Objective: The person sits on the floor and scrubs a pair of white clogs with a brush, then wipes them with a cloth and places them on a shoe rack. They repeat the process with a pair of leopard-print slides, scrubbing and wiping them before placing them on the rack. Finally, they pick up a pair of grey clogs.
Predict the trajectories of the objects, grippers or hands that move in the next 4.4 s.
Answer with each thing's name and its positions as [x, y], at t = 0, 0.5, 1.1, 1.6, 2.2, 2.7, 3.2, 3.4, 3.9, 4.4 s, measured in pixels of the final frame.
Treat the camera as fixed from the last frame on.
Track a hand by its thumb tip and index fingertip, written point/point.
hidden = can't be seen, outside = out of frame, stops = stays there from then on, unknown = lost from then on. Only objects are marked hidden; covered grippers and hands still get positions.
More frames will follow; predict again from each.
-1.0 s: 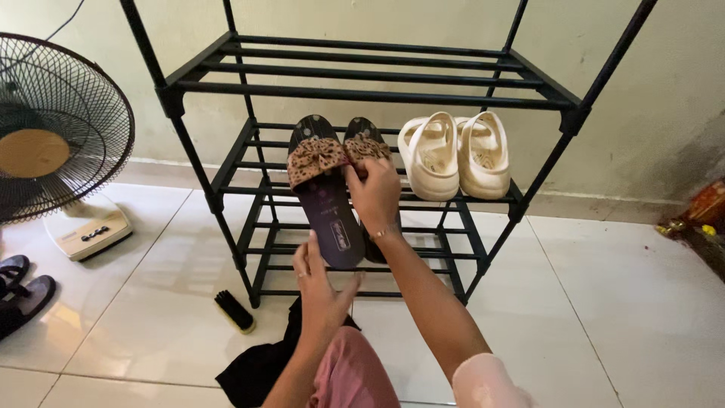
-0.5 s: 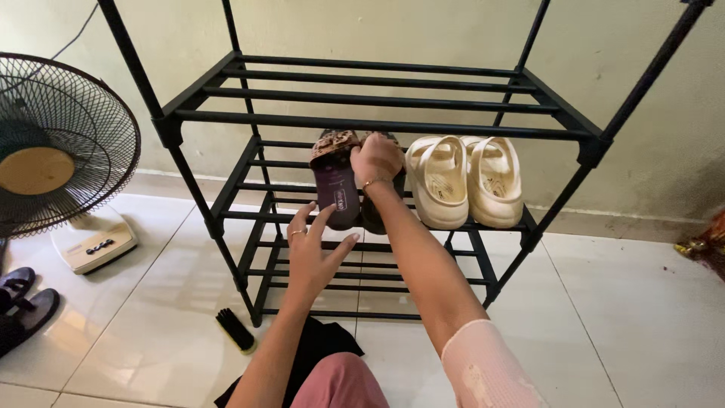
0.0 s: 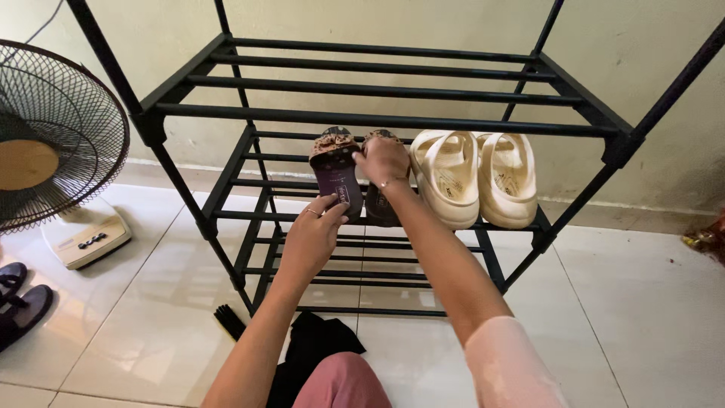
left hand: [344, 217]/[345, 204] [331, 218]/[335, 209] [316, 267]/[302, 238] [209, 392]/[191, 372] outside outside outside outside outside outside
right hand: [353, 157]/[368, 161] [362, 219]/[376, 195] [333, 267]/[340, 240] [215, 387]/[210, 372] outside outside outside outside outside outside

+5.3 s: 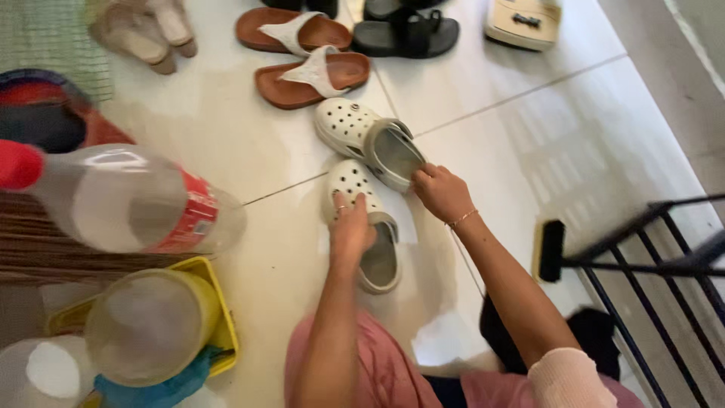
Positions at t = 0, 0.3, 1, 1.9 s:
grey clog: [365, 224] [361, 216] [380, 227] [382, 239]
grey clog: [369, 142] [424, 185] [436, 195] [436, 195]
black cloth: [555, 338] [555, 338] [527, 342] [457, 330]
left hand: [366, 226]/[356, 192] [378, 221]/[356, 195] [378, 266]/[381, 215] [382, 275]/[386, 219]
right hand: [415, 189]/[418, 182] [462, 236]/[465, 222] [469, 285]/[472, 267] [427, 247]/[423, 239]

